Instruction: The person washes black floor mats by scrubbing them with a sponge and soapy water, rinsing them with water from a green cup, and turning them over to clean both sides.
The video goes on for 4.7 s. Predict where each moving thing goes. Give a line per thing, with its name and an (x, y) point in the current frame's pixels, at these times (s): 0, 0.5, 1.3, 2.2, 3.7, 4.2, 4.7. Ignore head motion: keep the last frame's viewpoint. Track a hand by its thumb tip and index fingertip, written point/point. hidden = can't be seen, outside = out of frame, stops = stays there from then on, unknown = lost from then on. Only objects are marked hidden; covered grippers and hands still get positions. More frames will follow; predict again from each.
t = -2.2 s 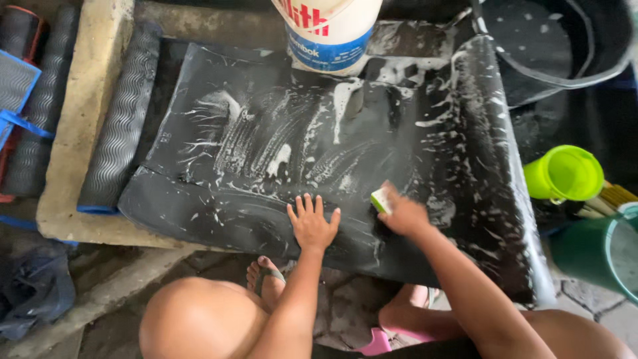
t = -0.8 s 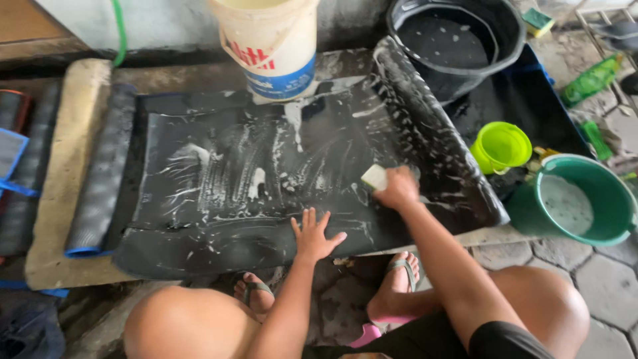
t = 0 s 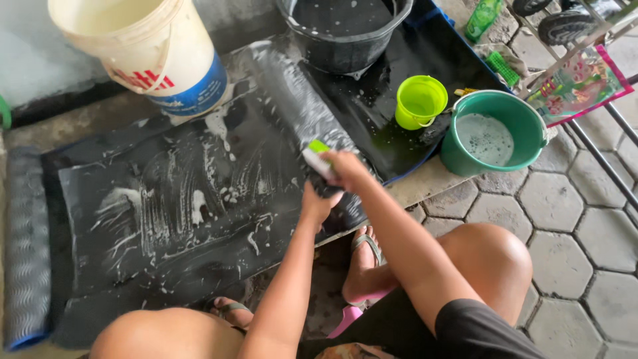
black rubber floor mat: (219, 189) (213, 186) (213, 178) (208, 170) (218, 193) (198, 189) (191, 193)
green and white scrub brush: (319, 158) (380, 139) (403, 149) stops
lime green plastic cup with handle: (421, 102) (421, 102) (409, 94) (313, 25) (329, 141) (343, 136) (328, 139)
left hand: (343, 191)/(316, 175) (276, 210)/(259, 189) (305, 177)/(275, 162) (289, 118)/(272, 107) (342, 231)/(335, 193) (256, 206)/(258, 199) (298, 188)/(285, 174)
right hand: (320, 153)/(330, 156) (371, 146)/(389, 141) (414, 101)/(416, 102) (333, 45)/(334, 31) (341, 122)/(331, 110) (355, 118)/(342, 104) (339, 121)/(331, 108)

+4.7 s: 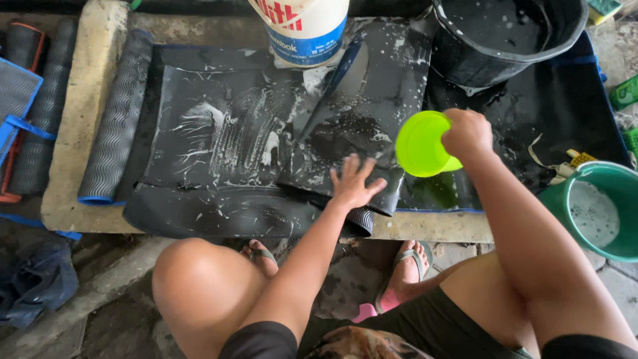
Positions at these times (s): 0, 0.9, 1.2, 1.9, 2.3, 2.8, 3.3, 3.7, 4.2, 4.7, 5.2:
black rubber floor mat: (284, 140) (280, 144) (279, 142) (283, 131) (284, 130) (280, 133) (270, 139) (270, 144) (286, 147) (294, 135) (301, 145)
lime green plastic cup with handle: (428, 145) (426, 169) (445, 172) (539, 11) (502, 37) (508, 31) (406, 142) (417, 132) (418, 144) (508, 97) (488, 117)
left hand: (385, 179)/(373, 160) (298, 168)/(271, 171) (355, 166)/(341, 151) (379, 168)/(362, 147) (376, 170)/(361, 140) (376, 171)/(361, 142) (374, 158)/(371, 134) (320, 166)/(302, 150) (328, 171)/(316, 159) (450, 154)/(434, 136) (445, 182)/(437, 148)
right hand: (449, 132)/(445, 115) (439, 149)/(433, 143) (447, 132)/(459, 136) (561, 34)/(575, 13) (509, 45)/(511, 27) (548, 51)/(543, 45) (426, 119)/(426, 106) (435, 119)/(435, 99) (428, 121)/(423, 110) (552, 94)/(553, 55) (503, 126)/(488, 108)

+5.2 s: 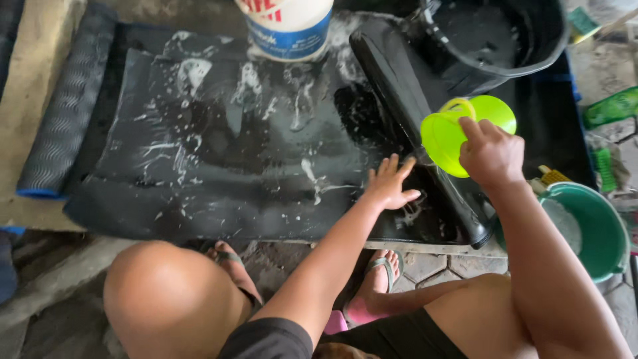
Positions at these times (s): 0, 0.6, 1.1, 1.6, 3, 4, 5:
black rubber floor mat: (274, 145) (289, 152) (283, 145) (291, 137) (279, 144) (286, 144) (280, 147)
lime green plastic cup with handle: (464, 133) (393, 122) (427, 98) (510, 13) (384, 155) (412, 222) (284, 196)
left hand: (418, 193)/(413, 158) (279, 180)/(255, 175) (372, 214)/(357, 193) (368, 184)/(334, 157) (327, 260)/(336, 209) (369, 221)/(359, 213) (222, 201)/(203, 191)
right hand: (477, 143)/(464, 123) (393, 151)/(384, 141) (454, 116)/(470, 106) (521, 50)/(538, 38) (410, 158)/(417, 141) (422, 205)/(418, 190) (284, 186)/(283, 171)

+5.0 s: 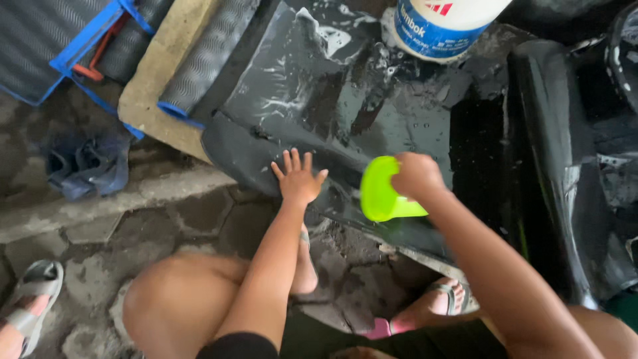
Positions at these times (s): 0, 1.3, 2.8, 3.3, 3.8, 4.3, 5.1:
black rubber floor mat: (399, 140) (391, 137) (391, 144) (403, 132) (404, 133) (414, 148) (405, 139)
lime green plastic cup with handle: (391, 189) (409, 174) (489, 152) outside (629, 107) (576, 139) (469, 204)
left hand: (325, 172)/(307, 156) (320, 157)/(307, 143) (399, 188)/(377, 162) (435, 204)/(429, 157) (433, 205)/(429, 157) (427, 203)/(424, 162) (333, 146)/(309, 130)
right hand: (397, 180)/(397, 165) (438, 172)/(433, 157) (533, 143)/(533, 129) outside outside unknown

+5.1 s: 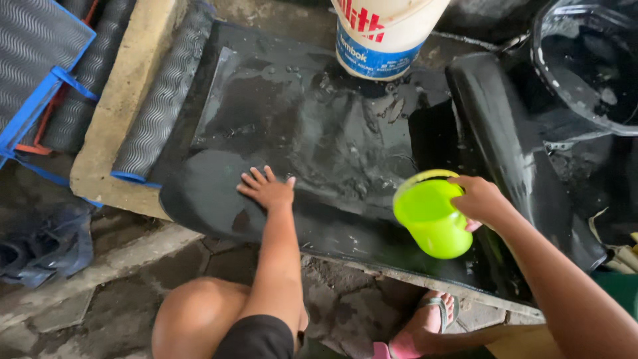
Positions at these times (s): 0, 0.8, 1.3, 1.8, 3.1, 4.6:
black rubber floor mat: (364, 160) (365, 160) (362, 159) (368, 172) (409, 154) (466, 131)
lime green plastic cup with handle: (434, 215) (390, 183) (461, 239) (560, 200) (612, 211) (612, 211)
left hand: (296, 179)/(269, 168) (292, 181)/(269, 167) (419, 258)/(406, 233) (409, 293)/(411, 241) (357, 157)/(362, 151) (427, 88)/(434, 21)
right hand: (456, 198)/(448, 181) (414, 180)/(415, 158) (471, 203)/(479, 209) (615, 221)/(625, 203) (553, 224)/(567, 227) outside

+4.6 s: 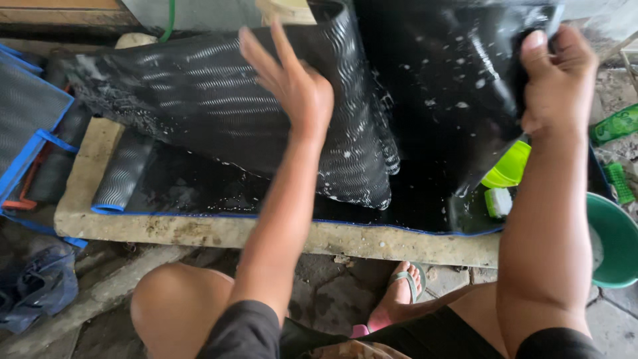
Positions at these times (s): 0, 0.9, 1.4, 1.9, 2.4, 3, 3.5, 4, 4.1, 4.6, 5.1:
black rubber floor mat: (334, 95) (345, 91) (314, 143) (303, 155) (303, 151) (304, 148) (301, 155) (296, 154) (296, 152) (298, 151) (303, 155)
lime green plastic cup with handle: (508, 166) (508, 166) (508, 166) (508, 166) (508, 166) (471, 130) (502, 48) (479, 54) (496, 44) (423, 176) (397, 196)
left hand: (299, 70)/(280, 26) (260, 57)/outside (348, 131)/(325, 117) (339, 185)/(332, 159) (325, 184)/(326, 172) (365, 173)/(338, 161) (369, 186)/(335, 161) (369, 185)/(335, 160) (369, 183)/(335, 160) (372, 210)/(355, 194) (330, 206)/(326, 196)
right hand: (530, 34)/(529, 37) (582, 22)/(590, 12) (428, 103)/(458, 71) (426, 186)/(445, 174) (469, 168)/(486, 161) (483, 153)/(499, 136) (517, 67)/(530, 51) (490, 67)/(506, 51) (507, 58)/(525, 42) (440, 162)/(427, 148) (403, 177)/(398, 166)

